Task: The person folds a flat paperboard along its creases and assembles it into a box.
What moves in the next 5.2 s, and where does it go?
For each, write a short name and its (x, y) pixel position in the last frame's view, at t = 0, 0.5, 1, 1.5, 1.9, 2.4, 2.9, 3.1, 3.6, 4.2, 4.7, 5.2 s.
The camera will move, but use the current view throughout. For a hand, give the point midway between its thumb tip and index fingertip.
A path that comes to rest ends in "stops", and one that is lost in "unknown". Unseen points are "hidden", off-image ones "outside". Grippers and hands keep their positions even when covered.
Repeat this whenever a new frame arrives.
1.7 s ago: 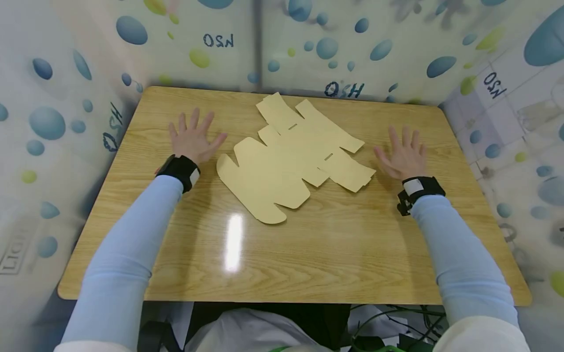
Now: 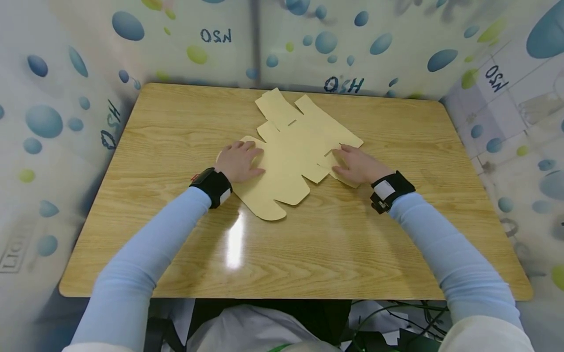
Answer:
left hand: (270, 162) (269, 161) (269, 160) (268, 159) (264, 155) (261, 147) (288, 165) (292, 176) (277, 172) (254, 147) (249, 134) (250, 154)
right hand: (341, 159) (341, 160) (340, 161) (339, 162) (336, 167) (331, 173) (328, 152) (330, 153) (330, 161) (310, 188) (308, 160) (320, 136)

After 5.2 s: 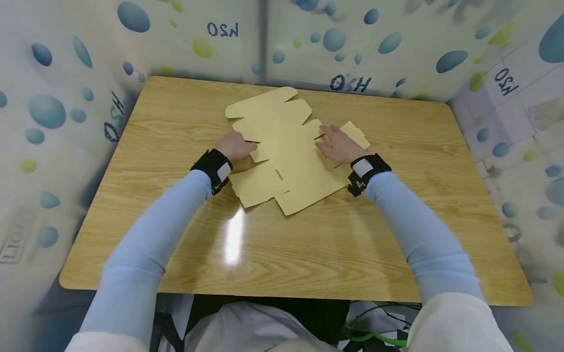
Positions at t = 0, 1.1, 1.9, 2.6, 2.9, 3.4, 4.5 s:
left hand: (255, 152) (259, 144) (259, 143) (265, 142) (271, 141) (275, 141) (280, 137)
right hand: (325, 135) (328, 153) (340, 138) (336, 140) (329, 140) stops

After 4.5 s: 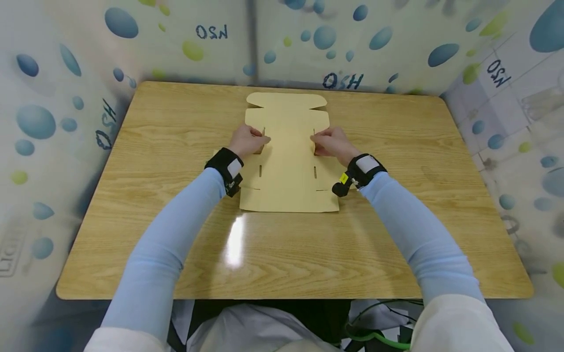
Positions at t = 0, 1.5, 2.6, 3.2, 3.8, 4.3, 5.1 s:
left hand: (273, 138) (273, 131) (275, 134) (273, 139) (271, 142) (265, 149) (298, 196)

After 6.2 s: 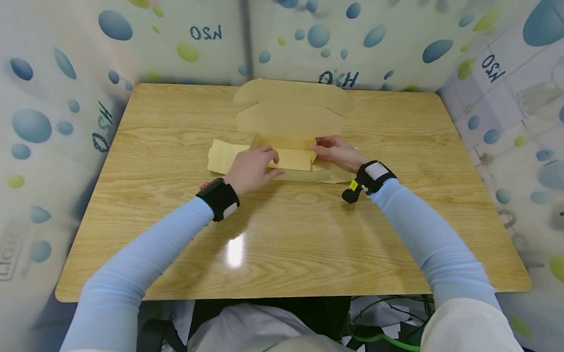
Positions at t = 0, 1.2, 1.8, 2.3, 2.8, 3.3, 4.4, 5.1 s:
left hand: (287, 169) (278, 159) (279, 158) (280, 158) (280, 158) (280, 158) (265, 154) (260, 153)
right hand: (322, 143) (322, 140) (326, 155) (325, 153) (323, 150) (320, 144) (321, 143) unknown

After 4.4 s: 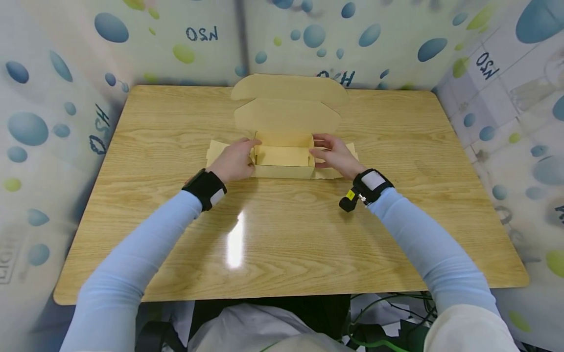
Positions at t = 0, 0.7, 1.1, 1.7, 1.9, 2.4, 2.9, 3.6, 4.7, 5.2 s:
left hand: (262, 154) (257, 153) (264, 148) (266, 148) (265, 146) (266, 151) (265, 152) (241, 138) (242, 134) (241, 130)

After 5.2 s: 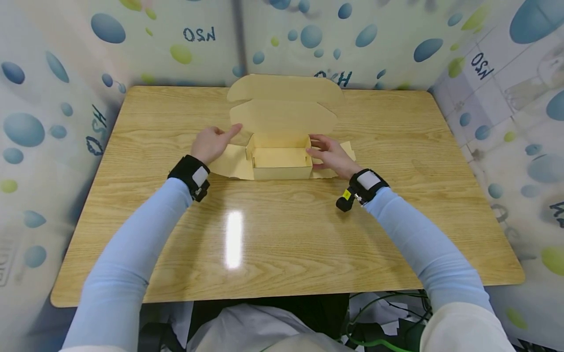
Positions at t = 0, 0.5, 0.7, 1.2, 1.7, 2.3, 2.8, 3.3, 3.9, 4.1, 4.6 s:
left hand: (239, 130) (242, 128) (243, 130) (239, 126) (247, 125) (258, 126) (259, 135) (262, 141) (263, 149) (265, 149) (269, 152)

